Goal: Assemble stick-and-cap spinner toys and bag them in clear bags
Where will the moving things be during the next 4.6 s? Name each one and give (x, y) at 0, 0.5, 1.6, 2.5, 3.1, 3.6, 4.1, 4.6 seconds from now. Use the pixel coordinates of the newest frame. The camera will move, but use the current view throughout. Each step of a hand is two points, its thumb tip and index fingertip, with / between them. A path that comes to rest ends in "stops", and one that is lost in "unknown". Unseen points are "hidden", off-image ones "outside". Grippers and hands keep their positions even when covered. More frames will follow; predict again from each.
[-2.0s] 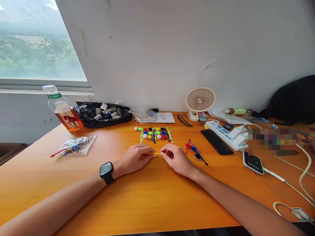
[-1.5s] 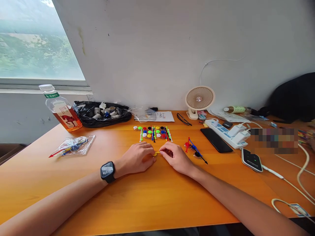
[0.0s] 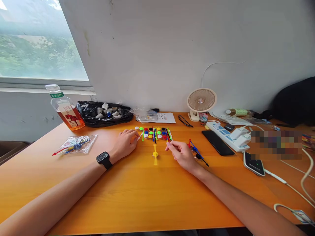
yellow arrow spinner: (155, 154) (155, 154) (155, 154) (155, 154) (155, 154) (155, 154) (161, 148) (168, 149)
white arrow stick: (140, 136) (136, 128) (133, 128) (134, 129) (134, 130) (133, 131) (136, 138) (143, 145)
white round cap: (137, 128) (137, 128) (137, 128) (137, 128) (137, 128) (137, 128) (139, 140) (147, 147)
left hand: (137, 138)/(140, 138) (136, 133)/(138, 134) (134, 132)/(133, 131) (133, 133)/(133, 132) (132, 135)/(133, 134) (131, 135)/(133, 134) (130, 134)/(129, 139) (138, 142)/(138, 146)
right hand: (167, 143)/(167, 152) (166, 144)/(167, 153) (164, 146)/(165, 156) (164, 148)/(165, 158) (164, 149)/(165, 159) (163, 150)/(165, 159) (157, 167)/(157, 161) (166, 154)/(169, 154)

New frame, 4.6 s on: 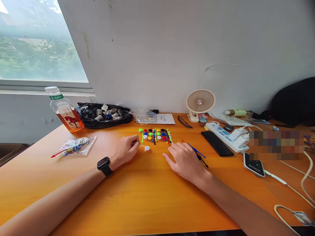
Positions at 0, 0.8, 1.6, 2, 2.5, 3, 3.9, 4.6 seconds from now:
yellow arrow spinner: (167, 151) (192, 155) stops
white arrow stick: (142, 146) (155, 151) (158, 154) (158, 154) (156, 155) stops
white round cap: (147, 148) (154, 156) stops
left hand: (137, 143)/(137, 147) (148, 149)/(152, 150) (150, 157)/(156, 158) (151, 160)/(155, 160) (151, 162)/(156, 157) (142, 142)/(145, 140) (140, 141)/(144, 136) (135, 139)/(135, 140)
right hand: (165, 155)/(169, 155) (159, 156)/(156, 147) (161, 153)/(163, 153) (161, 154)/(163, 154) (163, 148)/(163, 151) (167, 141)/(181, 157) (167, 142)/(173, 159) (166, 142)/(172, 160)

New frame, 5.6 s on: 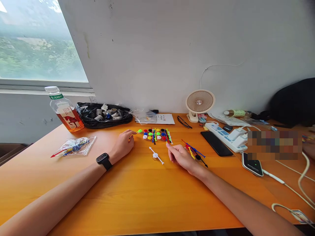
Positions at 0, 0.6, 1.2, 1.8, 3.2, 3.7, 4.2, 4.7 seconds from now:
white arrow stick: (156, 155) (159, 150) (171, 151) (186, 152) stops
white round cap: (155, 155) (160, 152) (172, 154) (185, 156) hidden hidden hidden hidden
green arrow stick: (136, 132) (138, 142) (147, 150) (155, 154) (159, 155) stops
green round cap: (140, 131) (143, 144) (151, 153) (157, 158) stops
left hand: (133, 136)/(138, 135) (132, 138)/(135, 143) (139, 147)/(143, 152) (145, 151)/(151, 156) (152, 158)/(156, 160) (151, 158)/(155, 160) (152, 157)/(157, 156) (154, 159)/(156, 160)
right hand: (166, 143)/(172, 160) (158, 166)/(161, 166) (163, 158)/(169, 161) (159, 159)/(156, 155) (163, 155)/(163, 157) stops

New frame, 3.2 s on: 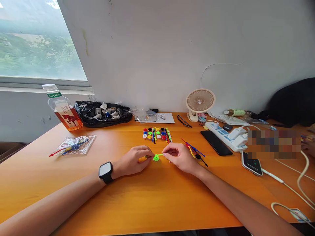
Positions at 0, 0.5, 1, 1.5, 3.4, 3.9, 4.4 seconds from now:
blue arrow spinner: (194, 149) (194, 149) (194, 149) (194, 149) hidden (169, 149) (163, 153)
red arrow spinner: (187, 145) (187, 145) (187, 145) (187, 145) hidden (170, 147) (163, 150)
left hand: (151, 158)/(155, 159) (151, 157)/(155, 159) (151, 156)/(156, 156) (154, 159)/(155, 159) (146, 141)/(146, 148) (149, 144)/(146, 150) (153, 159)/(155, 154)

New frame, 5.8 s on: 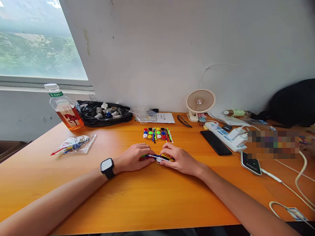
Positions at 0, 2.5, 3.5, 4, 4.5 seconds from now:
yellow arrow spinner: (166, 157) (173, 159) stops
clear plastic bag: (141, 115) (141, 109) (153, 129) (152, 113) (155, 115)
left hand: (154, 160)/(156, 157) (144, 90)/(143, 89) (153, 126)/(142, 128) (148, 126)/(151, 119) (145, 128)/(141, 130)
right hand: (161, 163)/(160, 158) (208, 144)/(191, 134) (164, 128)/(159, 123) (164, 120)/(164, 119) (167, 121)/(169, 120)

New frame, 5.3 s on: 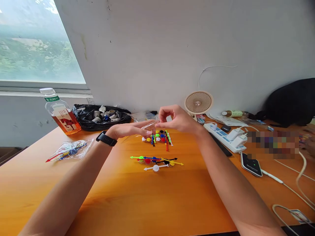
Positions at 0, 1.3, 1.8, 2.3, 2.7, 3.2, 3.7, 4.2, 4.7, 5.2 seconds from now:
blue arrow spinner: (154, 159) (154, 159) (154, 159) (154, 159) (154, 159) (155, 158) (154, 155) (163, 126) (153, 122) (135, 133)
clear plastic bag: (149, 126) (156, 133) (145, 133) (145, 129) (136, 125) (138, 125) (140, 124) (143, 121) (145, 122) (145, 123)
left hand: (153, 135)/(162, 127) (160, 145)/(170, 130) (146, 144)/(146, 140) (141, 142)/(145, 131) (132, 140)/(136, 125) (134, 141)/(138, 123) unknown
right hand: (157, 126)/(164, 124) (161, 163)/(151, 150) (159, 134)/(158, 135) (159, 140)/(157, 140) (156, 157)/(157, 153) (162, 162)/(161, 159) (163, 154)/(159, 154) (169, 122)/(167, 121) (161, 115)/(160, 116) (158, 135)/(155, 129)

